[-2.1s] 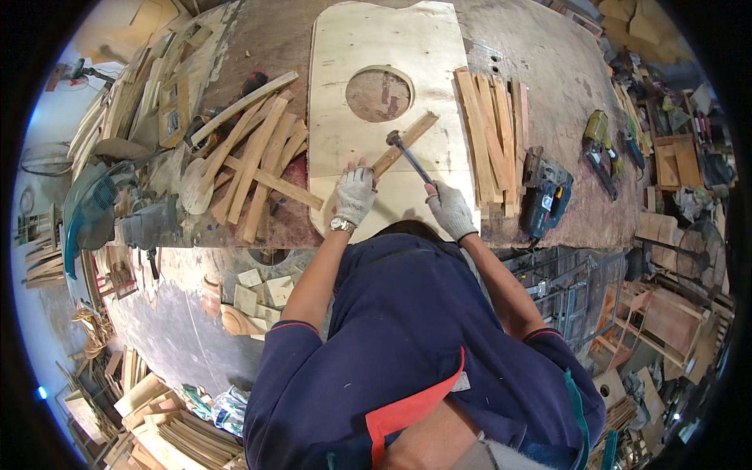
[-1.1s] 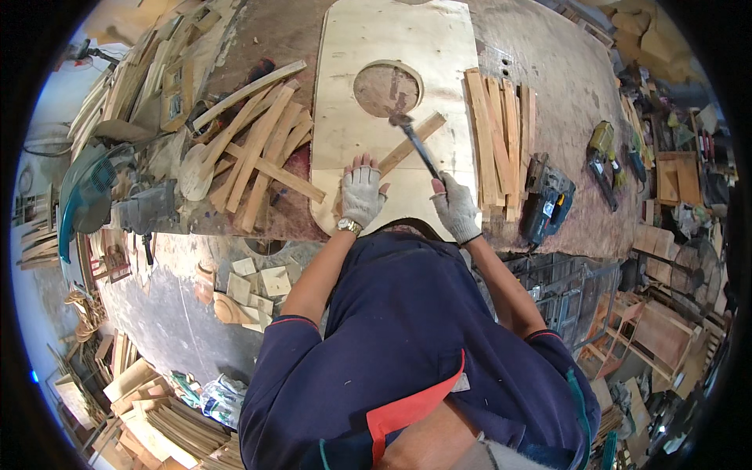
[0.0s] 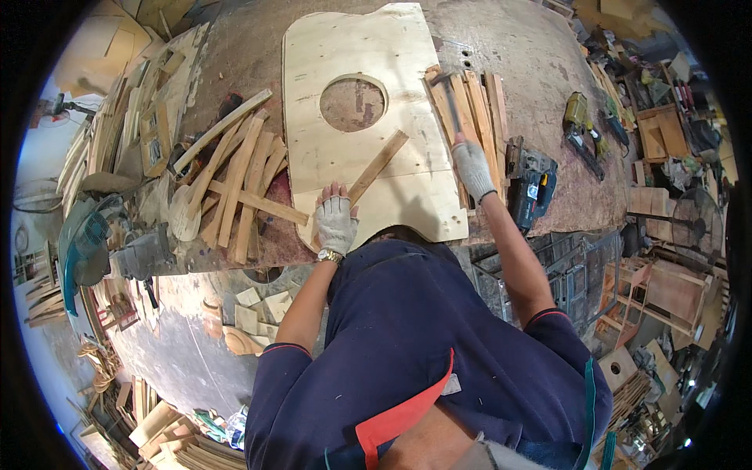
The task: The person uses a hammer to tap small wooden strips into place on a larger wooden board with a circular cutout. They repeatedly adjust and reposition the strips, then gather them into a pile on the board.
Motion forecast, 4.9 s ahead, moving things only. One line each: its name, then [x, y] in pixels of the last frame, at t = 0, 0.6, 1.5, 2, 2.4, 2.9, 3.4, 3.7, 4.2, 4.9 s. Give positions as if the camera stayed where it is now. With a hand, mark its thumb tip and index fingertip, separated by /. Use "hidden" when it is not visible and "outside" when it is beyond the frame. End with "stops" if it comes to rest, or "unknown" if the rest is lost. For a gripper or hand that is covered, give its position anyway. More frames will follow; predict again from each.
claw hammer: [454, 112] [448, 113] [418, 160] [415, 148] [428, 141] [414, 144] [418, 151] [430, 161] [501, 164] [466, 162]
wooden strip: [365, 179] [362, 182] [361, 185] [361, 182] [362, 184] [361, 186] [362, 185] [364, 181] [447, 134] hidden
wooden strip: [237, 179] [237, 179] [237, 179] [237, 179] [237, 179] [237, 179] [237, 179] [237, 179] [237, 179] [275, 158]
left hand: [354, 209]/[340, 185] [354, 210]/[334, 186] [353, 213]/[335, 188] [352, 212]/[336, 189] [352, 213]/[337, 190] [352, 211]/[338, 189] [350, 216]/[336, 195] [349, 207]/[339, 197] [436, 154]/[419, 130] [280, 180]/[267, 174]
right hand: [453, 139]/[452, 159] [454, 144]/[456, 165] [432, 177]/[439, 181] [428, 183]/[436, 186] [432, 172]/[439, 183] [430, 149]/[441, 159] [430, 188]/[438, 188] [436, 189]/[438, 195] [492, 190]/[485, 205] [463, 194]/[459, 207]

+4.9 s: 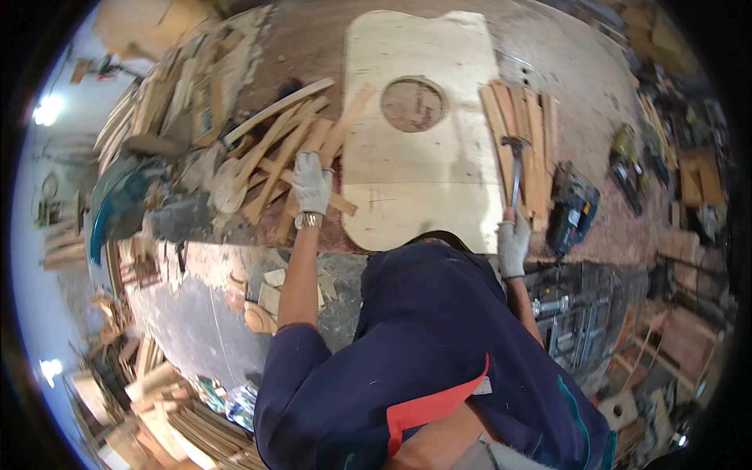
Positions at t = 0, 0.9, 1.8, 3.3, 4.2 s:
claw hammer: [516, 179] [491, 167] [525, 188] [503, 198] [503, 198]
wooden strip: [329, 147] [418, 191] [412, 186] [438, 186] [412, 135]
left hand: [331, 169]/[319, 161] [418, 203]/[403, 176] [404, 183]/[397, 187] [424, 207]/[419, 185] [424, 162]/[435, 152]
right hand: [508, 209]/[502, 221] [483, 202]/[490, 206] [511, 213]/[507, 224] [485, 153]/[473, 161] [424, 215]/[437, 182]

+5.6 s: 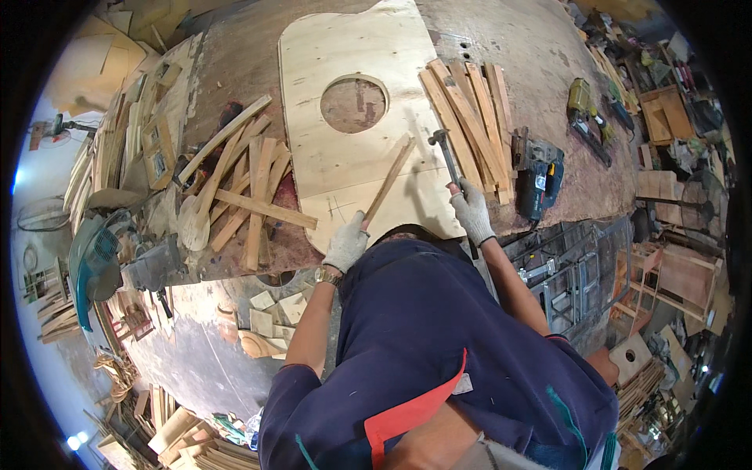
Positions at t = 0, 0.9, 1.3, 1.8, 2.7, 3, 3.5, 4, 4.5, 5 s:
claw hammer: [450, 164] [438, 144] [437, 152] [444, 171] [446, 162] [460, 165] [501, 163] [460, 163] [462, 169] [451, 166]
wooden strip: [382, 193] [382, 196] [381, 197] [377, 196] [377, 195] [374, 193] [445, 131] hidden hidden hidden
wooden strip: [267, 209] [267, 209] [267, 209] [267, 209] [267, 209] [267, 209] [267, 209] [265, 212] [288, 178] [349, 170]
left hand: [368, 224]/[362, 220] [368, 226]/[359, 225] [367, 227]/[357, 226] [367, 227]/[347, 200] [367, 228]/[348, 201] [356, 226]/[348, 206] [443, 155]/[421, 130] [252, 200]/[228, 210] [279, 180]/[271, 165] [358, 211]/[364, 199]
right hand: [450, 188]/[453, 187] [443, 172]/[442, 162] [445, 173]/[445, 167] [447, 194]/[447, 178] [449, 188]/[450, 171] [457, 190]/[459, 176] [501, 183]/[498, 184] [474, 192]/[475, 175] [477, 185]/[479, 174] [462, 189]/[465, 193]

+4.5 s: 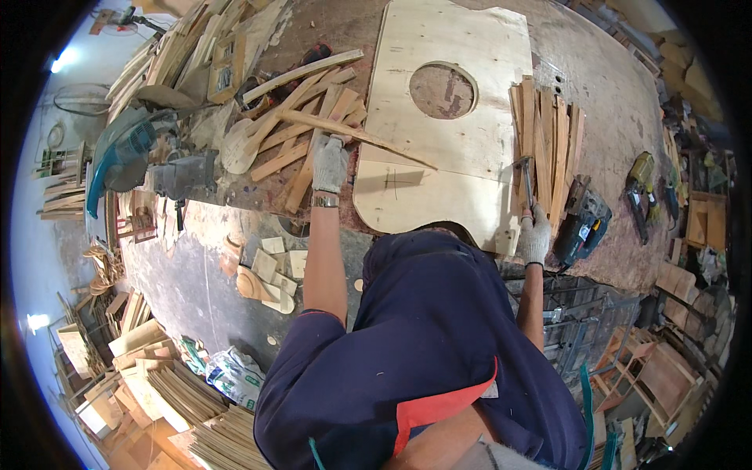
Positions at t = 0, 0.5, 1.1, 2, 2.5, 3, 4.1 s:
claw hammer: [528, 190] [514, 184] [464, 154] [465, 149] [523, 178] [554, 197] [463, 176]
wooden strip: [356, 135] [415, 151] [417, 152] [418, 152] [446, 149] [510, 135] [510, 135]
wooden strip: [315, 155] [315, 155] [315, 155] [315, 155] [315, 155] [315, 155] [419, 173]
left hand: [347, 134]/[342, 118] [410, 192]/[418, 183] [418, 165]/[400, 139] [416, 165]/[402, 142] [435, 163]/[427, 154] [448, 148]/[435, 128] [429, 177]/[414, 150]
right hand: [527, 211]/[531, 201] [514, 209]/[514, 213] [473, 175]/[479, 174] [470, 176]/[477, 179] [518, 201]/[515, 204] [542, 218]/[531, 229] [473, 193]/[476, 198]

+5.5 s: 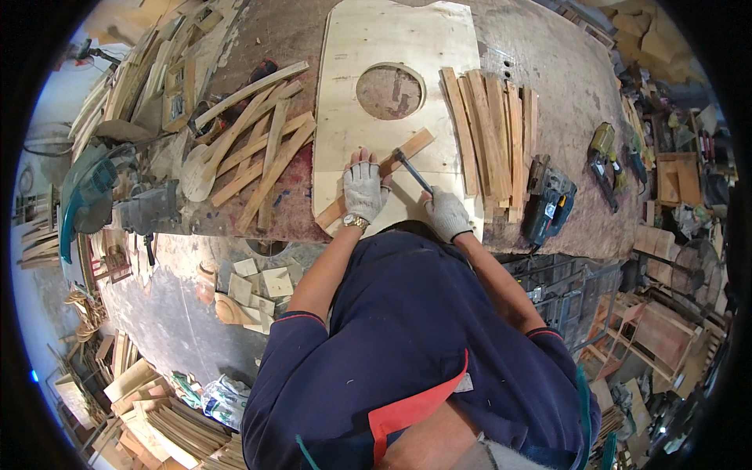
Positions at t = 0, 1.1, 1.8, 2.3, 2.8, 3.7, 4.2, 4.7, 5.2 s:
claw hammer: [416, 175] [453, 166] [457, 167] [455, 166] [423, 163] [422, 153] [429, 167] [399, 168] [385, 189]
wooden strip: [376, 176] [340, 183] [505, 118] stops
wooden strip: [276, 173] [276, 173] [276, 173] [281, 166] [374, 176] [374, 175] [372, 175] [371, 172] [377, 170]
left hand: [386, 179]/[372, 155] [316, 154]/[330, 143] [430, 126]/[406, 104] [285, 177]/[271, 169] [381, 179]/[351, 154] [384, 178]/[353, 154] [377, 182]/[361, 170] [375, 177]/[364, 169] [371, 176]/[364, 172]
right hand: [425, 190]/[433, 192] [453, 183]/[447, 196] [454, 183]/[449, 200] [454, 184]/[451, 200] [433, 186]/[441, 192] [430, 181]/[438, 181] [436, 188]/[444, 191] [419, 194]/[423, 188] [412, 210]/[406, 188]

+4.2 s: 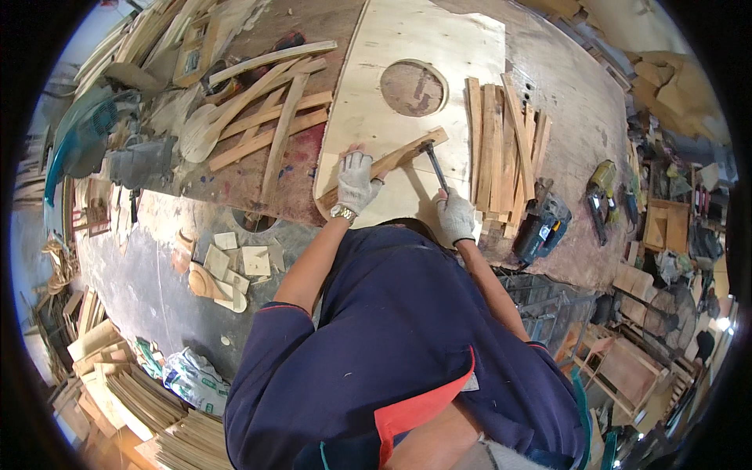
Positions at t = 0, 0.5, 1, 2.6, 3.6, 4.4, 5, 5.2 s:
claw hammer: [437, 170] [412, 165] [394, 182] [454, 175] [477, 176] [477, 180] [448, 123] [457, 109]
wooden strip: [383, 166] [383, 163] [387, 163] [413, 148] hidden hidden hidden hidden
pale wooden strip: [280, 137] [280, 137] [280, 137] [280, 137] [319, 128] [375, 154] stops
left hand: [383, 174]/[370, 160] [382, 169]/[373, 159] [377, 168]/[370, 162] [400, 160]/[391, 158] [311, 131]/[319, 130] [390, 170]/[374, 153] [385, 156]/[368, 127] [386, 157]/[369, 129]
right hand: [440, 192]/[447, 196] [426, 194]/[430, 189] [417, 208]/[415, 186] [454, 201]/[456, 196] [472, 205]/[467, 217] [473, 209]/[470, 214] [458, 141]/[459, 141] [456, 142]/[458, 138]

